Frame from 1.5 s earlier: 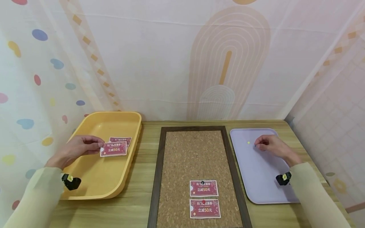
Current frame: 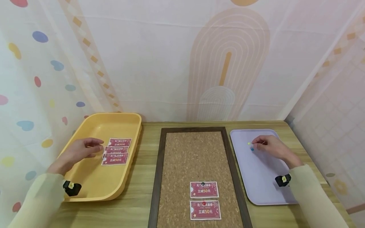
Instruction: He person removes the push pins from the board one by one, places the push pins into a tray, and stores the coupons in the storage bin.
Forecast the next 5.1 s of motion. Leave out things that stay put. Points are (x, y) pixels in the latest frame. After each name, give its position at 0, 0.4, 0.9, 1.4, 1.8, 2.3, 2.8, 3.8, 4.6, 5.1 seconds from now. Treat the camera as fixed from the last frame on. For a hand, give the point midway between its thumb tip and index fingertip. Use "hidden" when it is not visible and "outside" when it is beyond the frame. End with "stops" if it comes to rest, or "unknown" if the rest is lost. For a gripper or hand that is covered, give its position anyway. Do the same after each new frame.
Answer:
left hand: (97, 145) (105, 137) (121, 138) (144, 152) (158, 163) (173, 175) (182, 181) (185, 183) stops
right hand: (244, 145) (241, 142) (235, 146) (224, 153) (215, 160) (206, 169) (199, 177) (196, 183) stops

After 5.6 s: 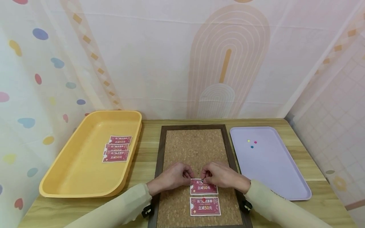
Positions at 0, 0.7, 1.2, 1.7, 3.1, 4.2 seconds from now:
red discount coupon: (204, 186) (204, 186) (204, 186) (204, 187) (201, 184) (189, 165)
black push pin: (202, 181) (202, 181) (203, 181) (202, 181) (209, 168) (220, 152)
left hand: (185, 180) (184, 180) (185, 180) (184, 180) (183, 174) (171, 157)
right hand: (195, 180) (195, 179) (195, 179) (194, 181) (201, 167) (212, 152)

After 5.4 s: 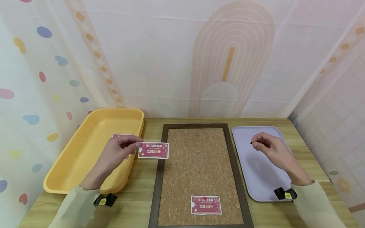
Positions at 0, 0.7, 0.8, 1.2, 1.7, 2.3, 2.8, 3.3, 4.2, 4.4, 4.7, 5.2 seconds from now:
red discount coupon: (153, 150) (135, 147) (133, 146) (124, 145) (119, 144) (117, 145) (119, 148) (121, 149) (120, 152) stops
black push pin: (251, 143) (262, 143) (262, 143) (265, 143) (265, 143) (264, 145) (262, 145) stops
left hand: (134, 143) (116, 140) (114, 139) (106, 138) (102, 139) (101, 140) (102, 143) (104, 144) (108, 132) (114, 133) (124, 137) (139, 147)
right hand: (243, 144) (253, 143) (254, 143) (256, 143) (256, 142) (255, 144) (253, 145) (252, 145) (252, 141) (249, 141) (245, 144) (236, 150)

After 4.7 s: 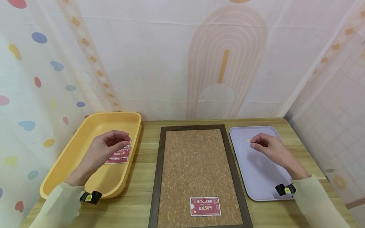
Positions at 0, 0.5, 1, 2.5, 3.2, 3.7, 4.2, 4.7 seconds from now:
left hand: (122, 140) (136, 150) (153, 162) (181, 192) (185, 199) stops
right hand: (242, 144) (234, 150) (222, 160) (199, 191) (196, 199) stops

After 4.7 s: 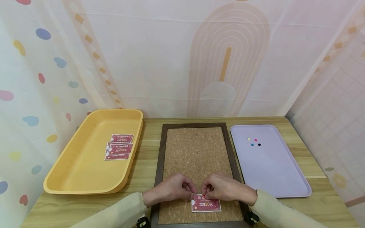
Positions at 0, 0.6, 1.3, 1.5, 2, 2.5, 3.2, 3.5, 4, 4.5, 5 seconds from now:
red discount coupon: (206, 203) (206, 203) (206, 203) (206, 203) (206, 200) (203, 191) (197, 175) (190, 164) (170, 153) (150, 146) (134, 141)
red push pin: (204, 196) (204, 196) (204, 196) (204, 196) (206, 193) (210, 182) (219, 165) (226, 158) (240, 152) (250, 147) (254, 146)
left hand: (186, 196) (186, 196) (186, 196) (186, 196) (186, 193) (184, 182) (177, 168) (169, 158) (148, 149) (128, 141) (113, 136)
right hand: (197, 196) (197, 196) (196, 196) (197, 196) (199, 192) (202, 181) (211, 164) (219, 158) (232, 152) (242, 147) (245, 145)

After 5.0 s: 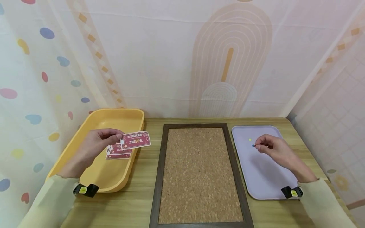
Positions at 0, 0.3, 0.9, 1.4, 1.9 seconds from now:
red discount coupon: (136, 140) (128, 140) (121, 140) (119, 142) (120, 148)
left hand: (115, 135) (109, 135) (103, 134) (103, 136) (104, 142)

